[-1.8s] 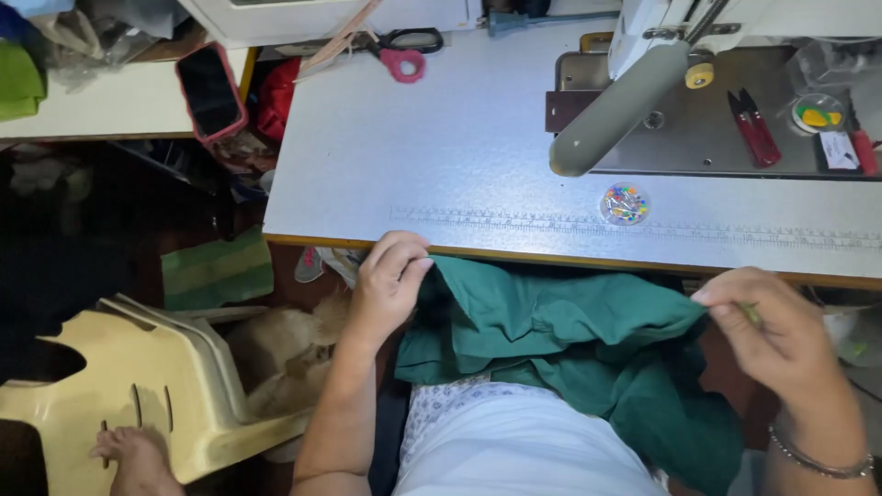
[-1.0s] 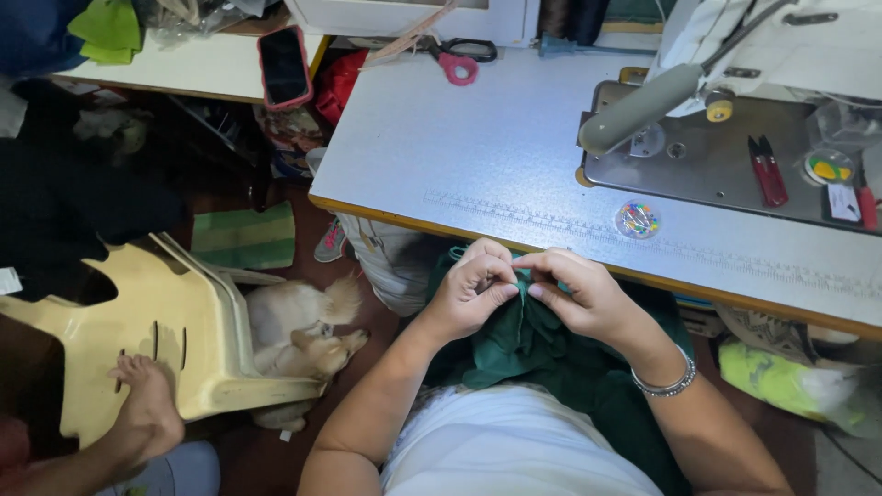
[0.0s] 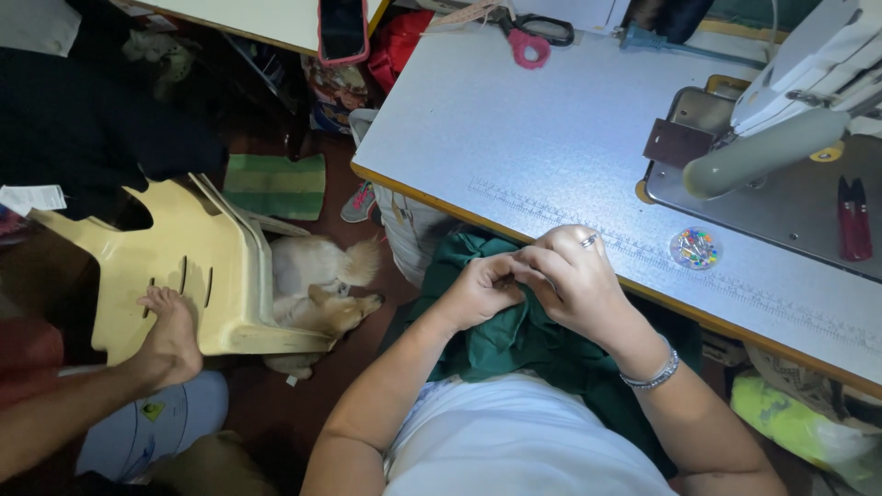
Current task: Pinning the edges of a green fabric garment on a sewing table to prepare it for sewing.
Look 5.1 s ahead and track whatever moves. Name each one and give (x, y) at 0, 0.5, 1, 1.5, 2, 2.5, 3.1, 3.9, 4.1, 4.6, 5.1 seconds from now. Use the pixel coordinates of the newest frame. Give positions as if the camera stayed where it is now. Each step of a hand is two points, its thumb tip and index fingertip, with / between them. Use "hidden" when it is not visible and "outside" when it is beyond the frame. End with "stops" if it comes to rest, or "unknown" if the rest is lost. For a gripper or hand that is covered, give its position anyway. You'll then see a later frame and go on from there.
green fabric garment: (524, 342) (445, 311) (374, 332) (327, 327) (305, 269) (411, 27) (428, 51) (464, 104) stops
left hand: (529, 291)/(535, 271) (311, 267)/(300, 267) (191, 328)/(171, 323) (186, 278)/(183, 272) (284, 219)/(291, 207) (402, 152)/(402, 137) (527, 64)/(540, 83) (493, 230)/(500, 232) stops
right hand: (520, 270)/(520, 258) (517, 389)/(512, 310) (489, 301)/(494, 294) (505, 291)/(512, 250) (503, 223)/(501, 186) outside (524, 160)/(527, 149) (605, 207)/(610, 198) (594, 157)/(583, 160) (573, 174)/(555, 170) (578, 180)/(588, 179)

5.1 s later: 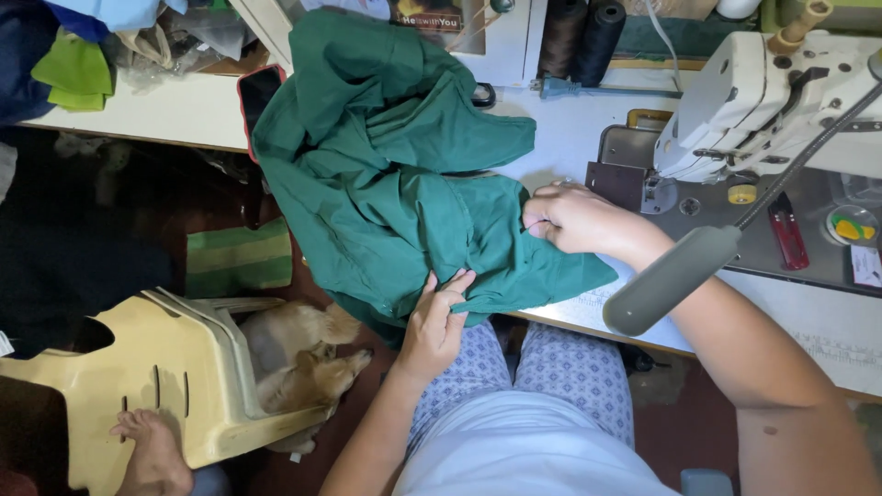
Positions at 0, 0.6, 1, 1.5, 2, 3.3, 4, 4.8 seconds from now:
green fabric garment: (407, 186) (417, 182) (412, 182) (396, 185) (391, 183) (391, 189) (394, 183) (390, 179)
left hand: (464, 307)/(466, 309) (451, 271)/(453, 276) (445, 260)/(448, 267) (439, 289)/(437, 294) (424, 286)/(426, 289) (450, 299)/(430, 279) (442, 300)/(433, 301) (509, 255)/(509, 242)
right hand: (530, 232)/(540, 228) (605, 226)/(605, 222) (517, 311)/(541, 271) (542, 260)/(544, 246) (541, 242)/(555, 235) (560, 246)/(567, 246) (565, 247)/(572, 251) (552, 253)/(564, 257)

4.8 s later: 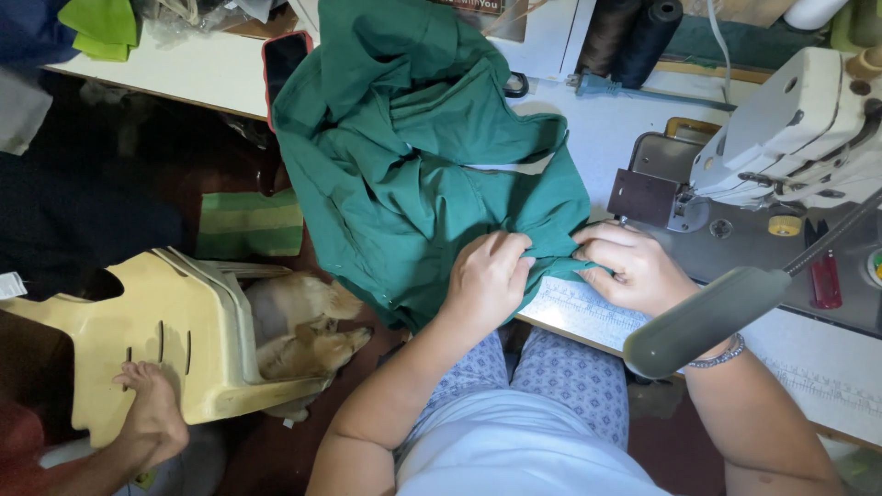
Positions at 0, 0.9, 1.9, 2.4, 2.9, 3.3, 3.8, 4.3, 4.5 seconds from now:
green fabric garment: (413, 165) (416, 171) (412, 169) (411, 172) (403, 180) (391, 199) (429, 257) (268, 326) (392, 356)
left hand: (527, 258)/(528, 245) (533, 266)/(541, 262) (548, 268)/(550, 264) (550, 272)/(552, 268) (495, 310)/(513, 277) (440, 316)/(470, 291) (400, 103)/(360, 37) (181, 405)/(214, 341) (376, 414)/(371, 392)
right hand: (572, 261)/(584, 267) (574, 262)/(579, 261) (574, 251)/(576, 246) (551, 280)/(562, 268) (557, 288)/(563, 287) (567, 404)/(547, 385) (572, 490)/(548, 472) (652, 471)/(620, 441) (690, 474)/(658, 463)

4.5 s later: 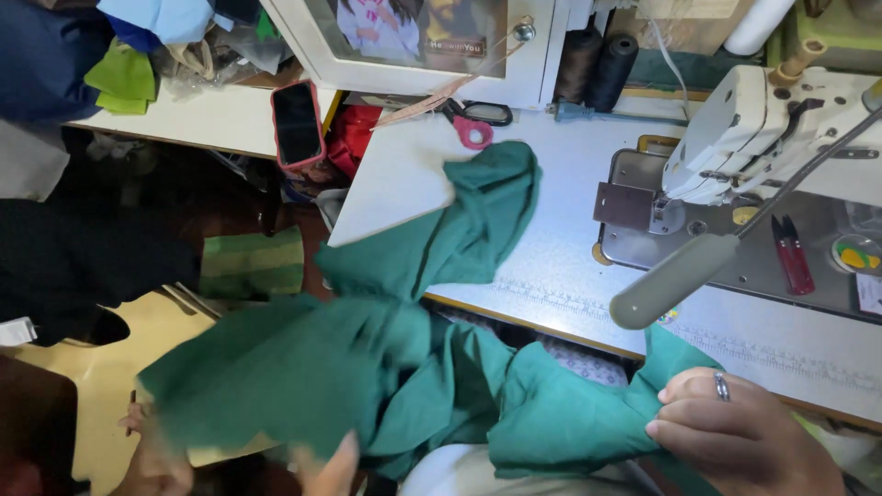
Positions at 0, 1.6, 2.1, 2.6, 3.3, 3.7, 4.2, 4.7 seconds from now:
green fabric garment: (400, 365) (490, 395) (510, 401) (545, 416) (533, 392) (528, 390) (531, 377) (528, 381)
small round clear container of colored pins: (668, 314) (668, 314) (668, 314) (668, 314) (519, 200) (508, 184) stops
left hand: (385, 429)/(379, 409) outside outside/(117, 418) (558, 402)/(561, 369) (566, 234)/(575, 212) (619, 316)/(615, 280) (587, 311)/(597, 294) (578, 289)/(572, 302)
right hand: (691, 448)/(662, 445) (716, 435)/(724, 412) (711, 416)/(697, 392) (665, 426)/(658, 416) (666, 381)/(661, 373) (640, 312)/(633, 309) (634, 318)/(627, 310) (626, 319)/(622, 308)

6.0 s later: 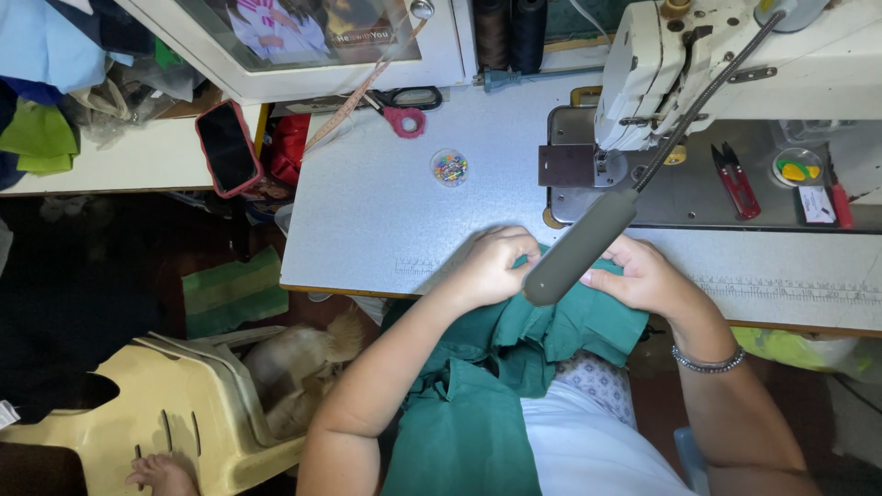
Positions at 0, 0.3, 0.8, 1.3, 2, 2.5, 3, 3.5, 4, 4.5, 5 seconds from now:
green fabric garment: (496, 358) (495, 369) (501, 380) (500, 380) (499, 376) (501, 377) (502, 378) (502, 379) (501, 379) (498, 364) (485, 350)
left hand: (535, 267)/(532, 263) (554, 279)/(547, 270) (554, 288)/(549, 284) (534, 291)/(531, 292) (544, 285)/(540, 276) (556, 284)/(552, 285) (554, 282)/(550, 287) (554, 289)/(552, 287) (557, 287)/(565, 269) (550, 260)/(557, 258) (504, 225)/(516, 224)
right hand: (580, 276)/(568, 252) (583, 274)/(571, 247) (583, 272)/(572, 253) (585, 271)/(571, 254) (590, 284)/(575, 249) (584, 288)/(573, 266) (586, 300)/(601, 305) (590, 312)/(609, 314) (593, 297)/(598, 297) (617, 266)/(613, 257) (538, 375)/(514, 359)

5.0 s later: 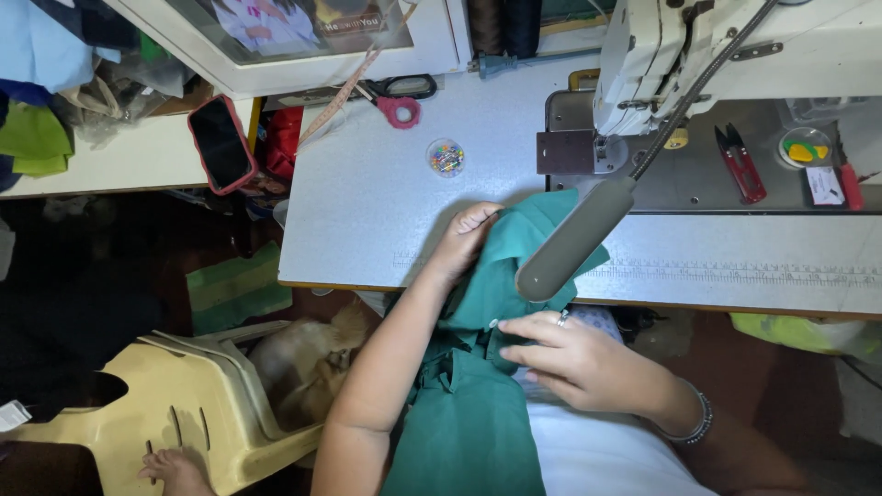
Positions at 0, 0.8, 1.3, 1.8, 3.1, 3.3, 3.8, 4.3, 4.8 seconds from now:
green fabric garment: (482, 338) (483, 336) (491, 333) (495, 329) (502, 328) (498, 328) (495, 338) (502, 325) (500, 324)
left hand: (499, 211)/(511, 209) (513, 230)/(524, 226) (534, 241)/(537, 245) (525, 231)/(533, 235) (534, 233)/(540, 240) (537, 240)/(537, 244) (536, 235)/(538, 241) stops
right hand: (533, 361)/(508, 346) (580, 262)/(583, 231) (626, 238)/(631, 241) (588, 270)/(583, 239) (616, 240)/(605, 237) (651, 227)/(660, 240) (485, 167)/(482, 170) (461, 152)/(458, 155) (459, 151)/(454, 151)

